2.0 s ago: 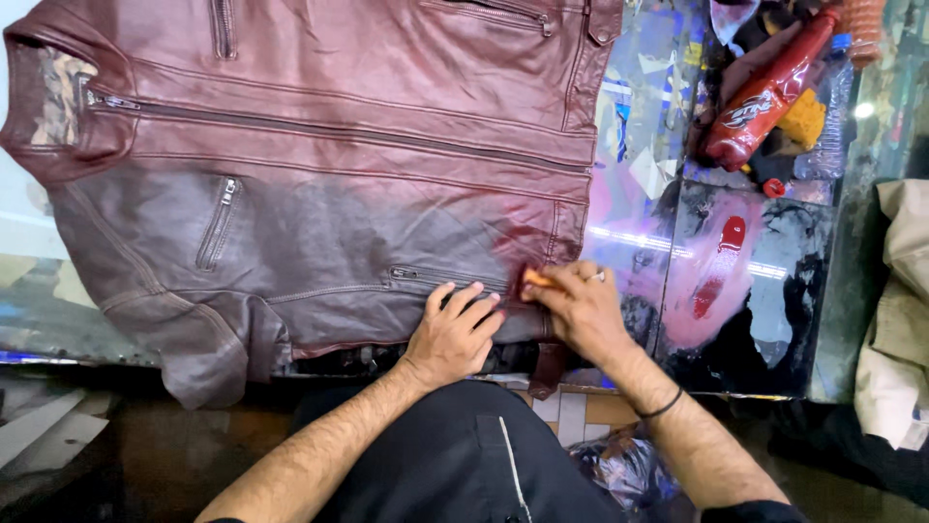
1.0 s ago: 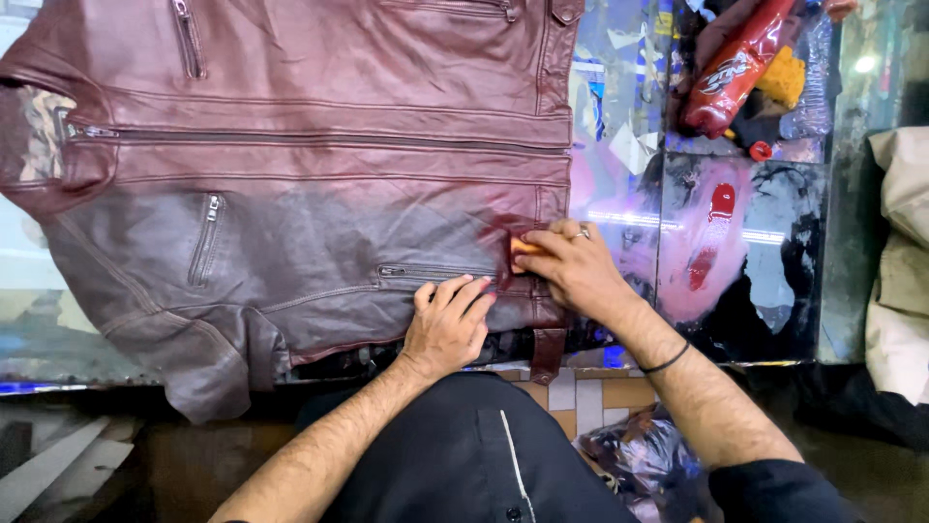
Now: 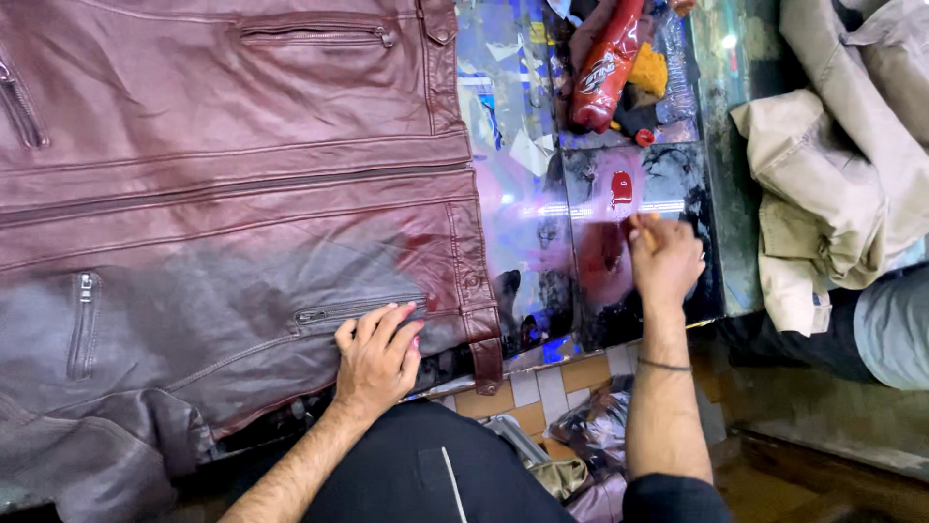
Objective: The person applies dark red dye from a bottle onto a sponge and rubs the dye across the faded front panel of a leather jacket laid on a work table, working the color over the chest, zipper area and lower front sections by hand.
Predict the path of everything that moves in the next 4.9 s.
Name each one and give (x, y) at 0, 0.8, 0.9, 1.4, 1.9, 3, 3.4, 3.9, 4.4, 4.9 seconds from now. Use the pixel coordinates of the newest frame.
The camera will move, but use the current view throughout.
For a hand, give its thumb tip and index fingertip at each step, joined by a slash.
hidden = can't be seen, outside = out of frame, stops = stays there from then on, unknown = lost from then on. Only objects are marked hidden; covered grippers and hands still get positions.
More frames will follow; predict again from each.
orange dye-stained sponge: (634, 232) (607, 267) (605, 274) (491, 286) (487, 295) (383, 242) (438, 263) (428, 291) (463, 285) (427, 297)
maroon leather jacket: (196, 211) (196, 211) (208, 202) (209, 204) (218, 204) (218, 208) stops
left hand: (414, 345)/(418, 323) (437, 348)/(441, 333) (433, 357)/(439, 336) (360, 334)/(373, 314) (360, 333)/(367, 328) (379, 326)/(398, 336) (381, 329)/(401, 340) (382, 331)/(403, 342) (379, 328)/(399, 337) (389, 335)/(411, 340)
right hand: (631, 237)/(638, 224) (605, 265)/(613, 252) (602, 270)/(613, 256) (514, 302)/(517, 276) (506, 308)/(513, 274) (410, 245)/(394, 237) (451, 286)/(425, 269) (453, 303)/(434, 285) (459, 307)/(459, 283) (429, 321)/(412, 304)

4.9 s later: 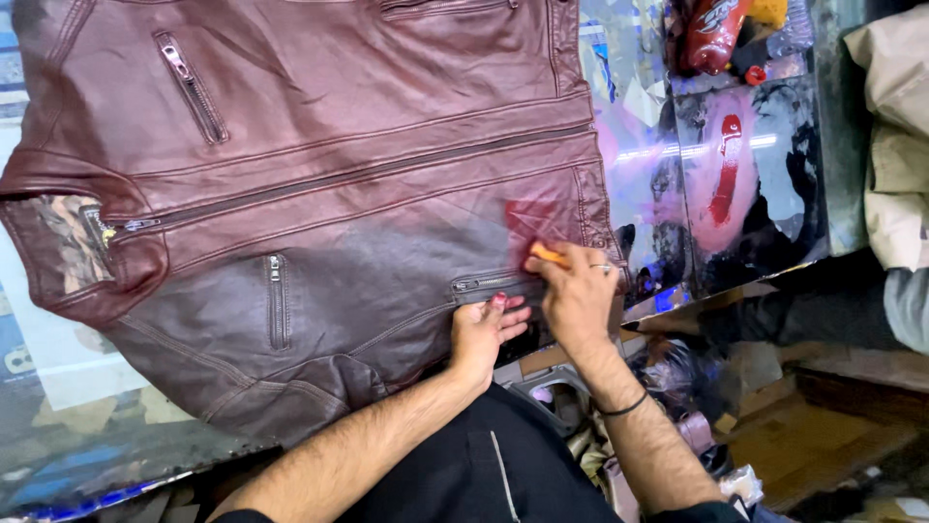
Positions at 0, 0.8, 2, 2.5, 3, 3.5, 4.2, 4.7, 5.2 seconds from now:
orange dye-stained sponge: (544, 256) (518, 255) (561, 182) (483, 195) (527, 183) (516, 191) (573, 216) (577, 244) (559, 236)
maroon leather jacket: (345, 189) (349, 187) (351, 189) (355, 192) (367, 195) (369, 197) (347, 193) (338, 190) (329, 189)
left hand: (498, 294)/(516, 297) (492, 288)/(514, 294) (490, 294)/(510, 304) (496, 296)/(517, 311) (507, 302)/(523, 327) (505, 300)/(525, 309) (491, 299)/(510, 309) (482, 300)/(500, 307) (468, 304)/(484, 311)
right hand: (548, 278)/(530, 263) (534, 270)/(518, 257) (551, 191)/(554, 178) (499, 206)/(496, 192) (511, 203)/(510, 185) (546, 202)/(534, 190) (575, 244)/(563, 222) (575, 272)/(556, 258) (573, 260)/(558, 244)

